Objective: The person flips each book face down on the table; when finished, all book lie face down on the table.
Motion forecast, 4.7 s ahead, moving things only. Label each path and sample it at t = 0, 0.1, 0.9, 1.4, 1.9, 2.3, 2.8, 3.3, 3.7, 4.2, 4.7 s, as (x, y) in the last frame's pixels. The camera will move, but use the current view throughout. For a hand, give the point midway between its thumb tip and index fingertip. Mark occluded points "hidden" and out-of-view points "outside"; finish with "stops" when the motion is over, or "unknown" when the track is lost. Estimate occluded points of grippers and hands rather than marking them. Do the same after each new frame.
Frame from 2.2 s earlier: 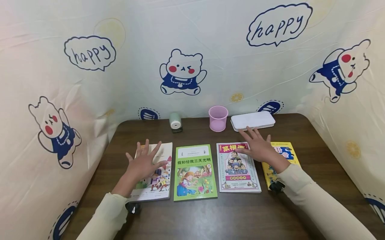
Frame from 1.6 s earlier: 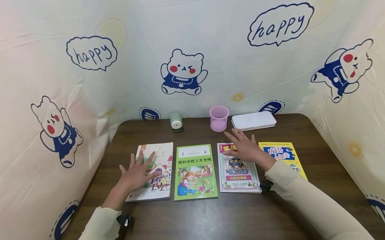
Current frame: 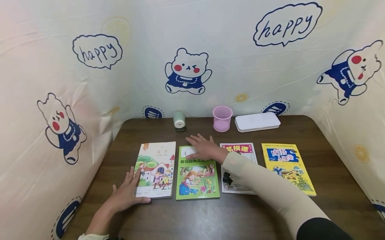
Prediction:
cream book with house illustration: (155, 169) (155, 169) (155, 169) (155, 169) (154, 168) (153, 168) (153, 166) (153, 165) (151, 164) (153, 162) (154, 161)

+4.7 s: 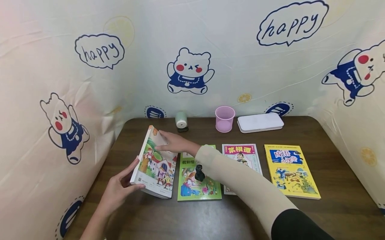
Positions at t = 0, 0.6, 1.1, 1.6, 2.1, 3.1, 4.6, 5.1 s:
cream book with house illustration: (156, 162) (154, 161) (139, 165) (148, 164) (154, 166) (152, 171) stops
left hand: (136, 172) (137, 172) (131, 179) (142, 180) (153, 182) (165, 187) (165, 192) (166, 192)
right hand: (152, 138) (147, 128) (139, 132) (147, 133) (156, 137) (164, 145) (167, 152) (168, 152)

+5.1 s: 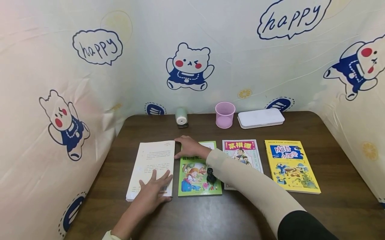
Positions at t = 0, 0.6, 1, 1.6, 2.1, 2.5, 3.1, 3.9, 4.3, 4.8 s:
right hand: (169, 148) (178, 148) (187, 148) (196, 147) (202, 146) (207, 146) stops

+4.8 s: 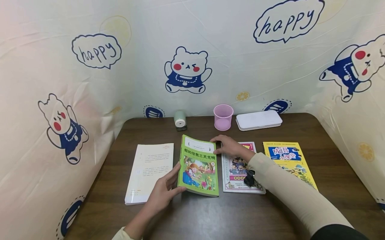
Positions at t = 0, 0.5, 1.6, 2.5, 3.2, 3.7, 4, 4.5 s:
green book: (199, 165) (198, 165) (195, 162) (184, 160) (195, 159) (197, 162) (198, 164) (199, 166)
left hand: (178, 175) (179, 175) (179, 174) (178, 174) (195, 174) (203, 179) (207, 182) (206, 186)
right hand: (206, 148) (200, 144) (182, 135) (180, 131) (192, 131) (201, 136) (202, 139) (205, 142)

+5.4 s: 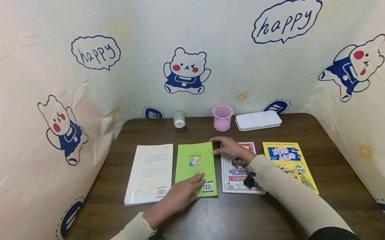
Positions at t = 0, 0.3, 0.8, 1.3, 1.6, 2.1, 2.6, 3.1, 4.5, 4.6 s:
right hand: (206, 147) (205, 148) (205, 148) (208, 148) (212, 147) (218, 146) (230, 145) (242, 146) (245, 147) (245, 147)

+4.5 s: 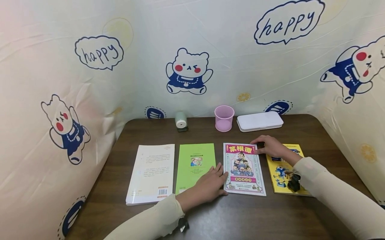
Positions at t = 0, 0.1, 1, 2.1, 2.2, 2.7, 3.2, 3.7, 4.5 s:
white book with pink title banner: (244, 168) (243, 168) (243, 164) (233, 159) (231, 159) (231, 159) (239, 162) (243, 166) (243, 168)
left hand: (223, 184) (223, 184) (225, 168) (229, 169) (229, 170) (235, 171) (232, 180) (229, 186) (227, 187)
right hand: (247, 148) (247, 148) (245, 147) (225, 130) (224, 129) (228, 130) (236, 131) (243, 136) (245, 144)

